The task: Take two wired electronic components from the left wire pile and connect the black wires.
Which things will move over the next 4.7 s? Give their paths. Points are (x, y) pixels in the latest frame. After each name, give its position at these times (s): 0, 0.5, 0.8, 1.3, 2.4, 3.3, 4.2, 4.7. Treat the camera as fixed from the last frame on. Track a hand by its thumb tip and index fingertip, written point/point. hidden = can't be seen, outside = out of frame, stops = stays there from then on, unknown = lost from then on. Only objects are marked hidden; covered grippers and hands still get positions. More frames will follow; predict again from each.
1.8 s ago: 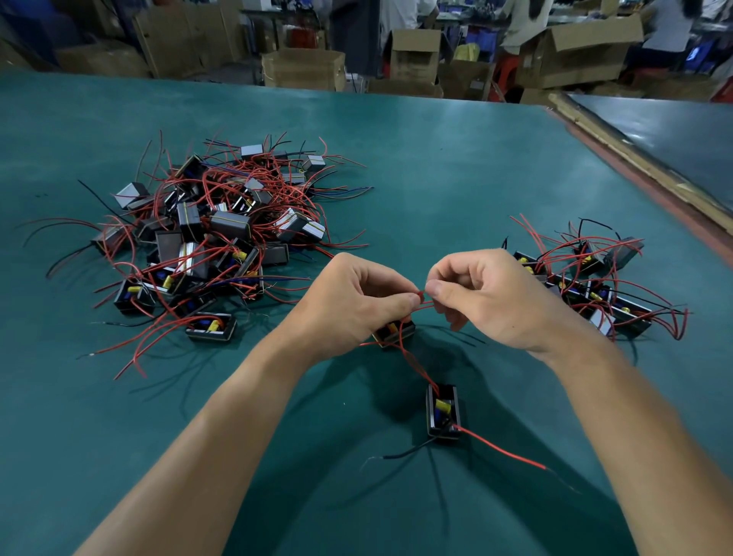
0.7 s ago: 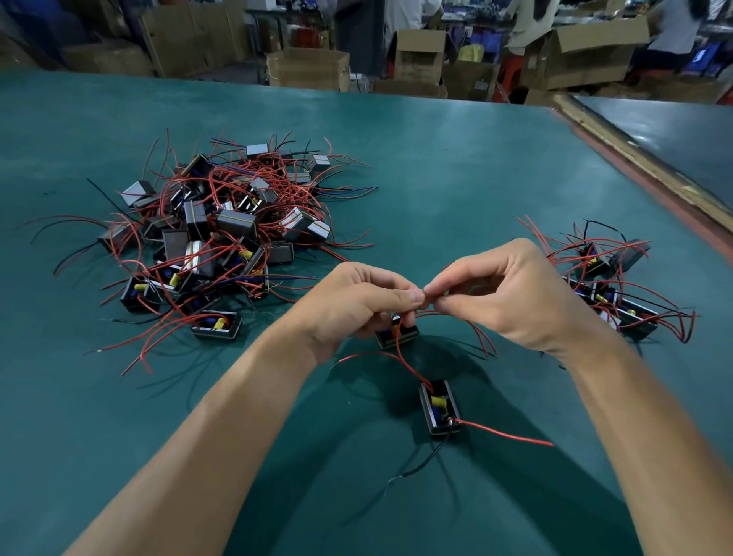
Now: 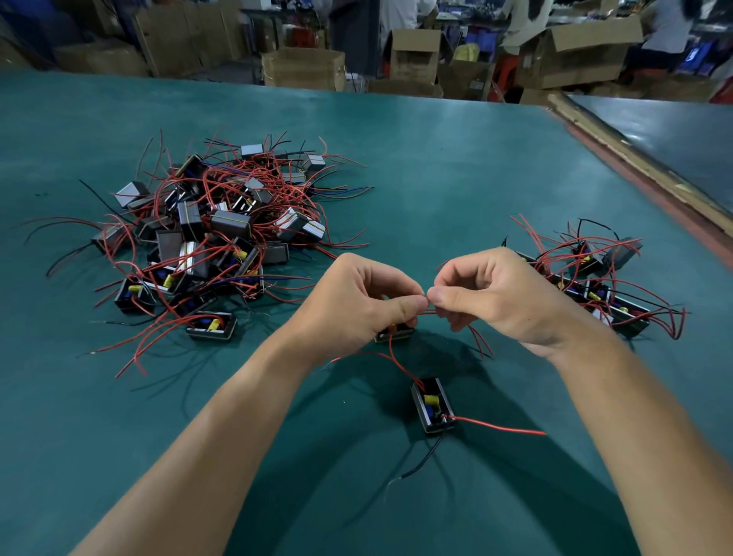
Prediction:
black wired electronic component: (433, 405) (432, 405) (430, 403) (431, 403) (419, 395) stops
left hand: (423, 302)/(425, 308) (411, 289)/(414, 302) (408, 288)/(412, 303) (420, 295)/(420, 309) (412, 292)/(415, 303) stops
right hand: (423, 293)/(435, 309) (421, 285)/(420, 291) (421, 287)/(419, 289) (424, 303)/(433, 313) (421, 290)/(424, 302) (421, 288)/(428, 297) (417, 297)/(425, 309) (420, 291)/(424, 299)

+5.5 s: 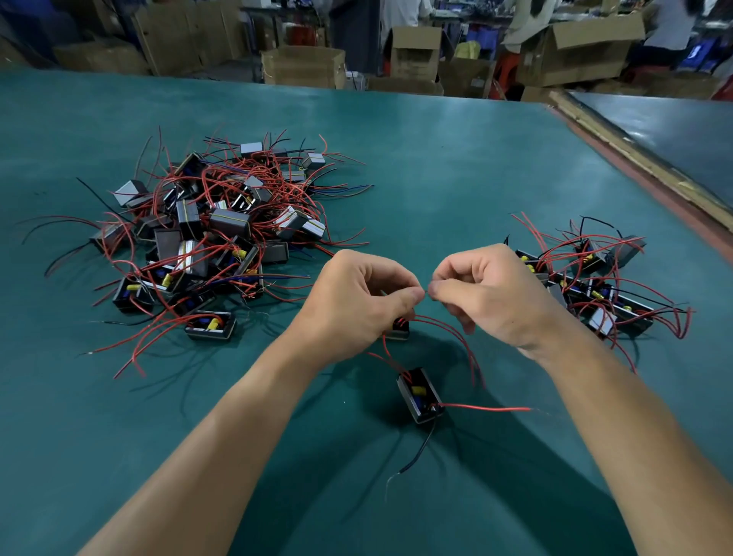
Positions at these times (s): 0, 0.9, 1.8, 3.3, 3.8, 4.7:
black wired electronic component: (419, 394) (421, 395) (427, 384) (440, 381) stops
black wired electronic component: (396, 329) (398, 330) (407, 319) (415, 315) (416, 332) (409, 338)
left hand: (416, 291)/(419, 303) (403, 280)/(416, 291) (350, 315)/(387, 289) (383, 267)/(404, 267) (396, 269)/(386, 265) (400, 270)/(394, 270)
right hand: (428, 286)/(437, 305) (424, 279)/(424, 285) (463, 259)/(449, 266) (415, 288)/(413, 309) (425, 284)/(414, 285) (437, 284)/(418, 272)

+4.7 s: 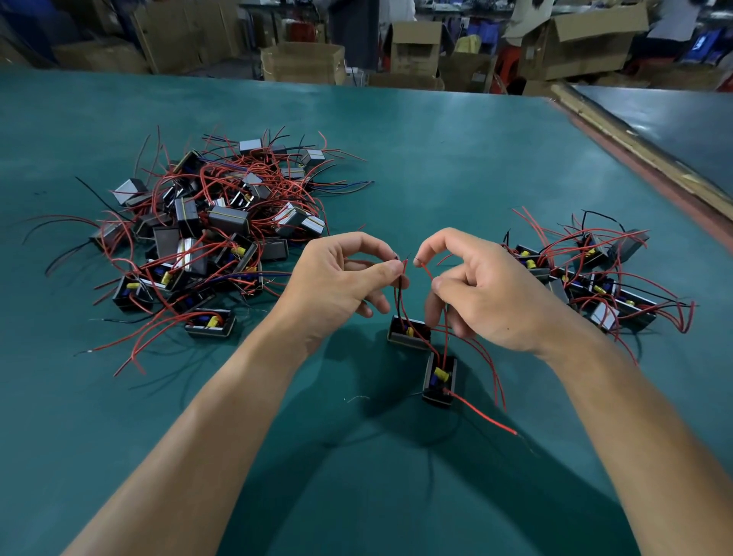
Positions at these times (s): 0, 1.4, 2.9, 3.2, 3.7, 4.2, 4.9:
left hand: (399, 266)/(393, 266) (414, 298)/(424, 303) (414, 273)/(415, 277) (407, 261)/(415, 269) (416, 272)/(418, 282) (432, 286)/(428, 303) (427, 284)/(414, 290)
right hand: (437, 280)/(417, 267) (419, 287)/(426, 293) (426, 275)/(423, 272) (419, 282)/(421, 274) (425, 275)/(414, 267) (426, 269)/(409, 275) (428, 270)/(415, 279)

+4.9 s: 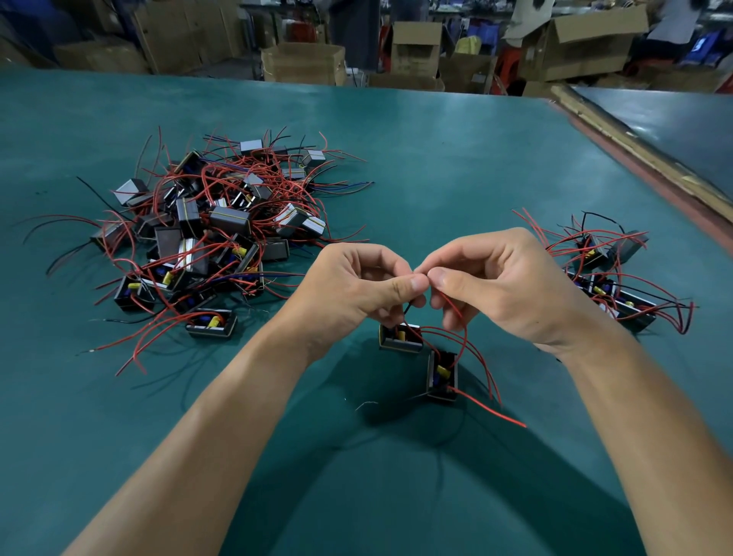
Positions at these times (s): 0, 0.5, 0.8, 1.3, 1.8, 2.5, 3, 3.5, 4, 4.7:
black wired electronic component: (442, 375) (442, 375) (442, 376) (442, 376) (442, 374) (448, 390) (451, 396) (451, 391) (442, 400) (441, 397)
black wired electronic component: (401, 337) (400, 337) (400, 337) (402, 336) (406, 339) (414, 346) (412, 348) stops
left hand: (427, 285)/(415, 291) (420, 294)/(418, 294) (422, 294)/(417, 293) (421, 289)/(412, 276) (440, 302)/(437, 303) (427, 288)/(429, 313) (433, 295)/(436, 321) (426, 284)/(435, 308) (420, 283)/(432, 304) (421, 283)/(427, 309)
right hand: (428, 271)/(416, 280) (428, 283)/(427, 290) (428, 286)/(426, 291) (427, 278)/(426, 281) (421, 269)/(422, 280) (436, 270)/(430, 264) (432, 277)/(428, 273) (435, 275)/(435, 283) stops

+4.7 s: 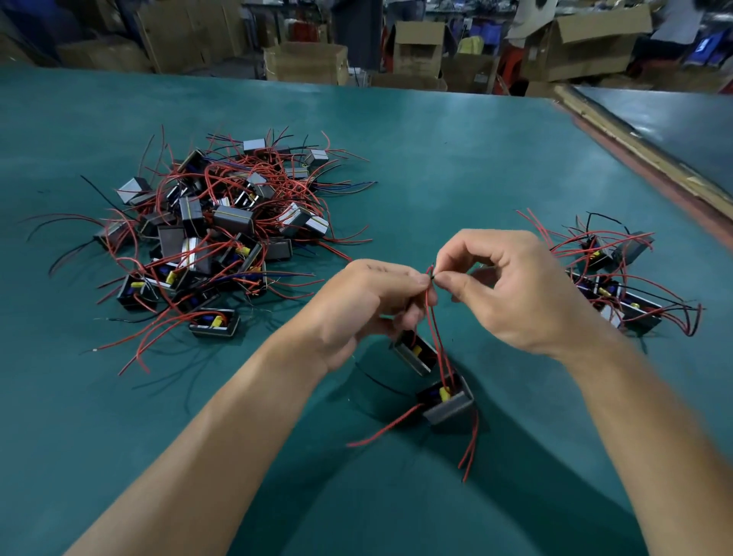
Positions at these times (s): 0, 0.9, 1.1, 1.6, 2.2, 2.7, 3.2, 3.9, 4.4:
black wired electronic component: (446, 398) (441, 397) (436, 397) (411, 393) (411, 393) (411, 394) (412, 389) (412, 389) (434, 360)
black wired electronic component: (415, 352) (404, 347) (407, 349) (398, 346) (401, 349) (396, 344) (395, 337) (401, 346) (398, 333)
left hand: (425, 283)/(432, 309) (431, 282)/(433, 300) (423, 289)/(427, 306) (430, 280)/(431, 294) (437, 283)/(434, 292) (428, 276)/(434, 296) (422, 272)/(429, 287) (417, 267)/(420, 283) (387, 253)/(399, 273)
right hand: (437, 275)/(440, 283) (436, 277)/(442, 295) (431, 273)/(438, 284) (431, 264)/(439, 293) (435, 283)/(445, 293) (437, 271)/(443, 284) (432, 267)/(429, 276) (431, 269)/(432, 271) (424, 294)/(440, 313)

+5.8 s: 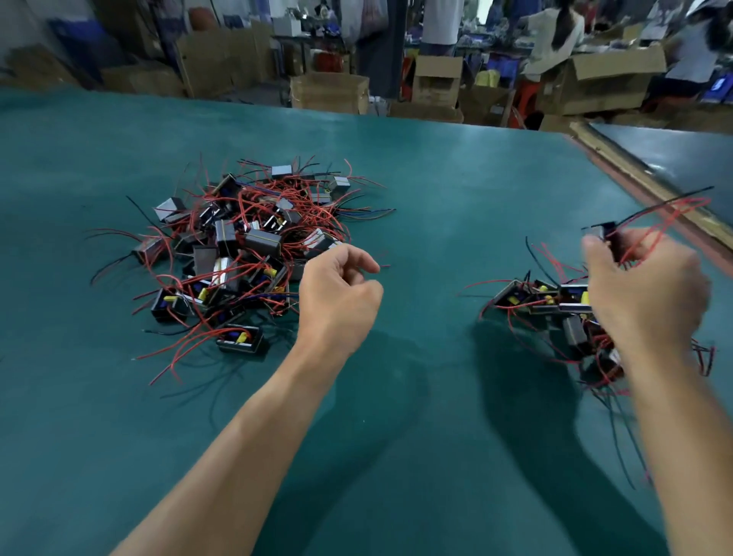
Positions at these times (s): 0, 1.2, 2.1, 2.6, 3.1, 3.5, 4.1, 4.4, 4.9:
black wired electronic component: hidden hidden (403, 309) (447, 312) (450, 334) (449, 342) (440, 362) stops
gray-sided wired electronic component: (263, 241) (263, 241) (263, 241) (263, 241) (292, 253) (302, 260) (448, 324) (464, 295) (467, 312)
left hand: (365, 292)/(376, 275) (324, 288)/(280, 254) (397, 293)/(396, 264) (401, 286)/(402, 263) (337, 311)/(309, 270) (353, 282)/(345, 274) (425, 293)/(439, 288) (408, 275)/(427, 261) (439, 347)/(431, 325)
right hand: (591, 234)/(608, 250) (444, 313)/(438, 319) (412, 327)/(419, 291) (417, 322)/(436, 322) (432, 349)/(425, 318) (425, 353)/(444, 356) (403, 338)/(398, 322) (441, 290)/(441, 281) (458, 301)/(446, 302)

